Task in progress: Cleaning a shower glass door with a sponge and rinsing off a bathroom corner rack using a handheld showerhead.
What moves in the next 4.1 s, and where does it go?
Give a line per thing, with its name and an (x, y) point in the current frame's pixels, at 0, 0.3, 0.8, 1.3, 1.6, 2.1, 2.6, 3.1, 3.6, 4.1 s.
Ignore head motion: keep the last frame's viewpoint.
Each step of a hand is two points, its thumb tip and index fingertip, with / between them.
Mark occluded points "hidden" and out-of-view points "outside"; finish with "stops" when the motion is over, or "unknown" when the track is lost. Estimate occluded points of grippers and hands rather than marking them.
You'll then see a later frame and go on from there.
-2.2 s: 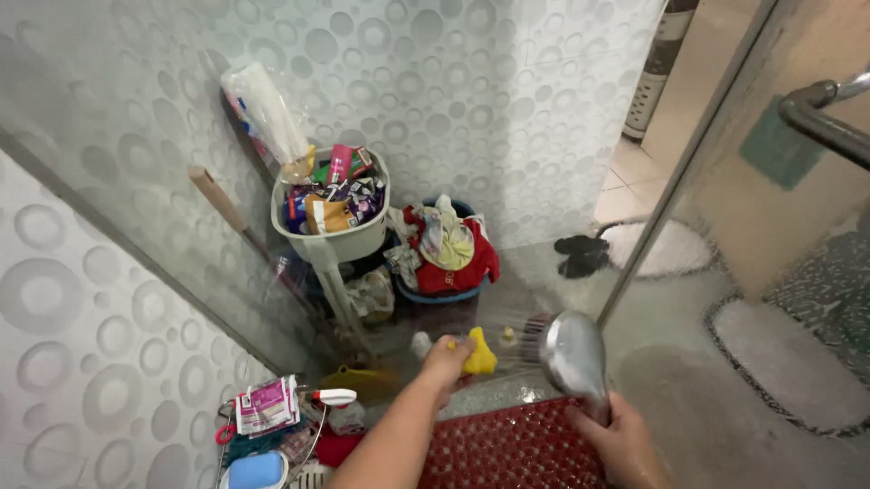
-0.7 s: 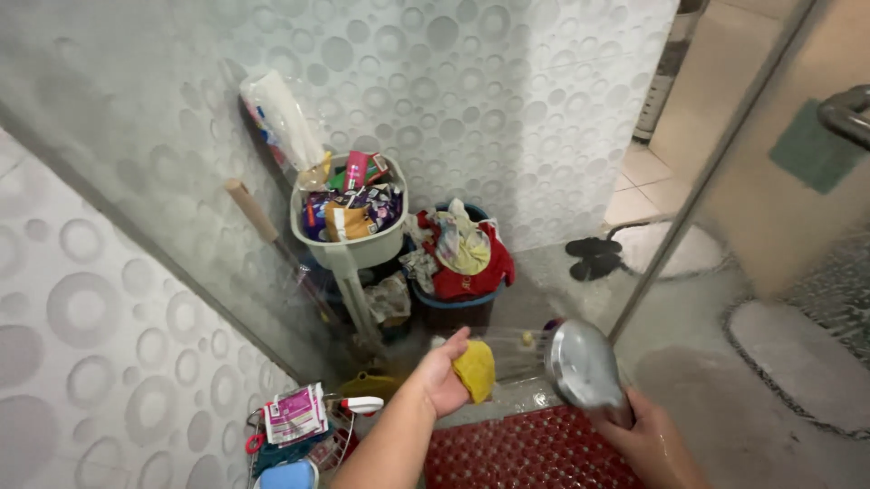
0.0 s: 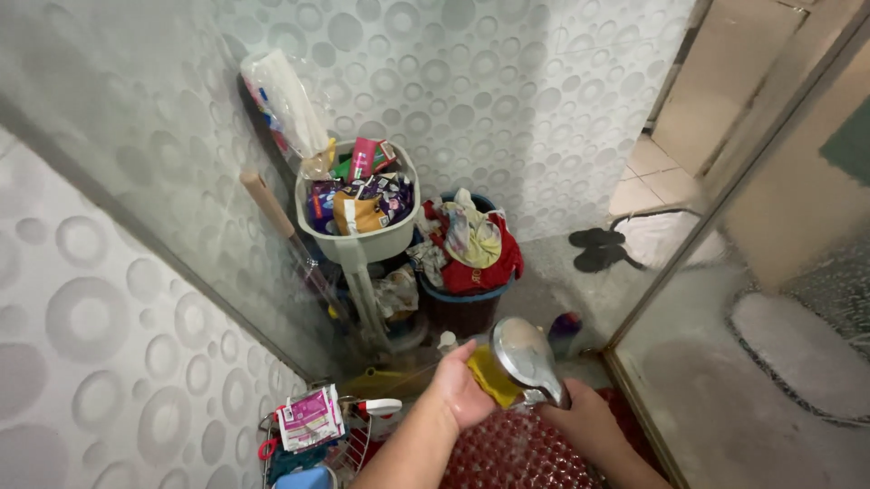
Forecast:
chrome handheld showerhead: (527, 361) (509, 365) (506, 365) (544, 366) (552, 372) (584, 379) (552, 387) (554, 432) (554, 410) (564, 408)
yellow sponge: (491, 378) (477, 369) (495, 330) (497, 379) (509, 400) (532, 441) hidden hidden hidden hidden
left hand: (477, 341)/(514, 344) (470, 334)/(506, 340) (475, 329)/(503, 334) (500, 355)/(507, 364) (494, 340)/(509, 364) (552, 419)/(556, 436) (576, 416)/(551, 406) (543, 457)/(526, 423) (565, 434)/(526, 383) (578, 437)/(539, 375)
right hand: (543, 408)/(549, 392) (523, 412)/(533, 400) (517, 416)/(515, 401) (547, 412)/(562, 400) (556, 413)/(571, 403) (572, 421)/(590, 416) (562, 459)/(544, 427) (532, 386)/(514, 402) (536, 381)/(526, 396) (557, 381)/(539, 394)

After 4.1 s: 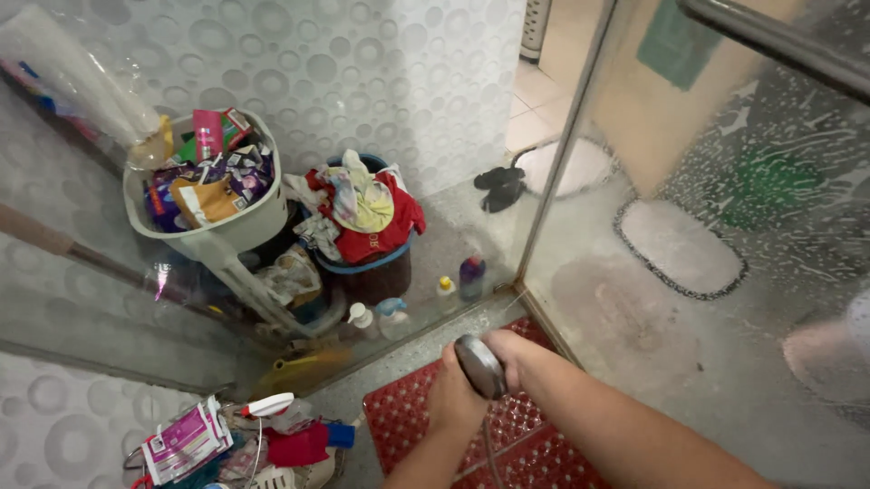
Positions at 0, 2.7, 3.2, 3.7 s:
chrome handheld showerhead: (480, 368) hidden hidden outside

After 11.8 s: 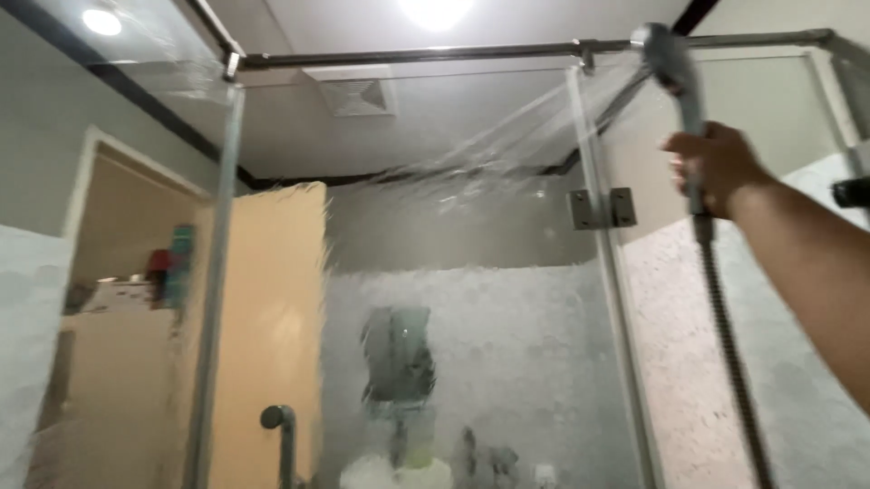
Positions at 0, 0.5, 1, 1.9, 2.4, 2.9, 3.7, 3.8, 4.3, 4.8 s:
chrome handheld showerhead: (678, 84) (764, 190) (655, 313) outside outside outside outside outside outside outside
right hand: (664, 143)/(677, 145) (759, 246)/(767, 252) (649, 371)/(658, 375) outside outside outside outside outside outside outside

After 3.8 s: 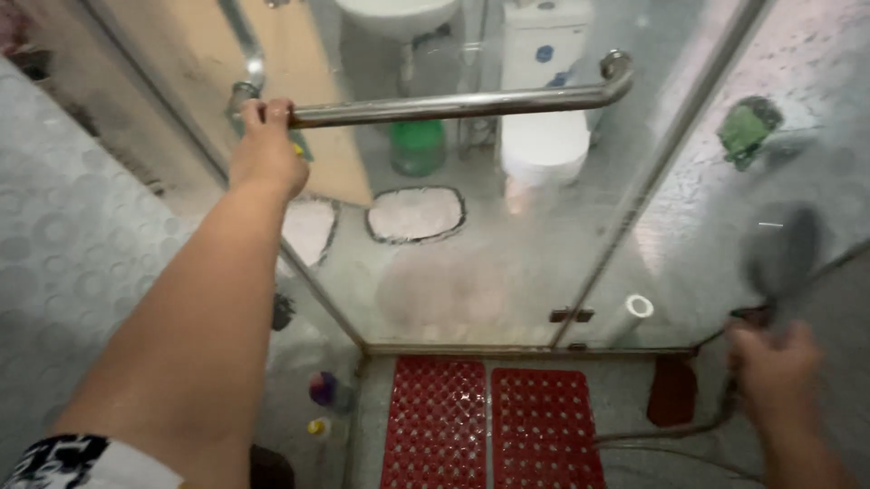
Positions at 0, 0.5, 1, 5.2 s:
chrome handheld showerhead: (779, 272) (838, 321) (757, 344) hidden
right hand: (736, 334)/(754, 344) (782, 376)/(794, 384) (746, 402)/(767, 409) unknown

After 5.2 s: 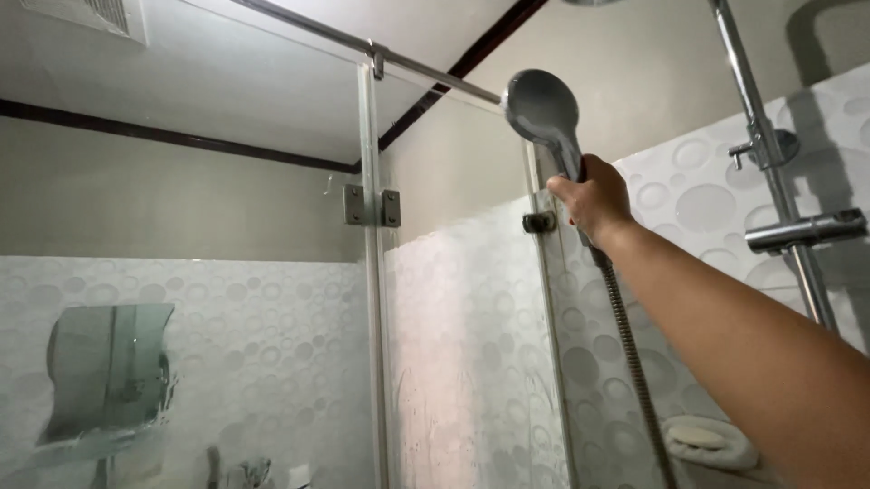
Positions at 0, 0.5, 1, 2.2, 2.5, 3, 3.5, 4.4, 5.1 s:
chrome handheld showerhead: (551, 125) (561, 175) (594, 236) (644, 253) (641, 259) (603, 407) outside outside outside
yellow sponge: hidden (309, 256) hidden (191, 437) hidden hidden hidden outside outside
right hand: (555, 180)/(568, 186) (563, 230)/(574, 236) (579, 291)/(589, 303) (617, 306)/(630, 316) (623, 318)/(637, 326) (597, 469)/(610, 465) outside outside outside

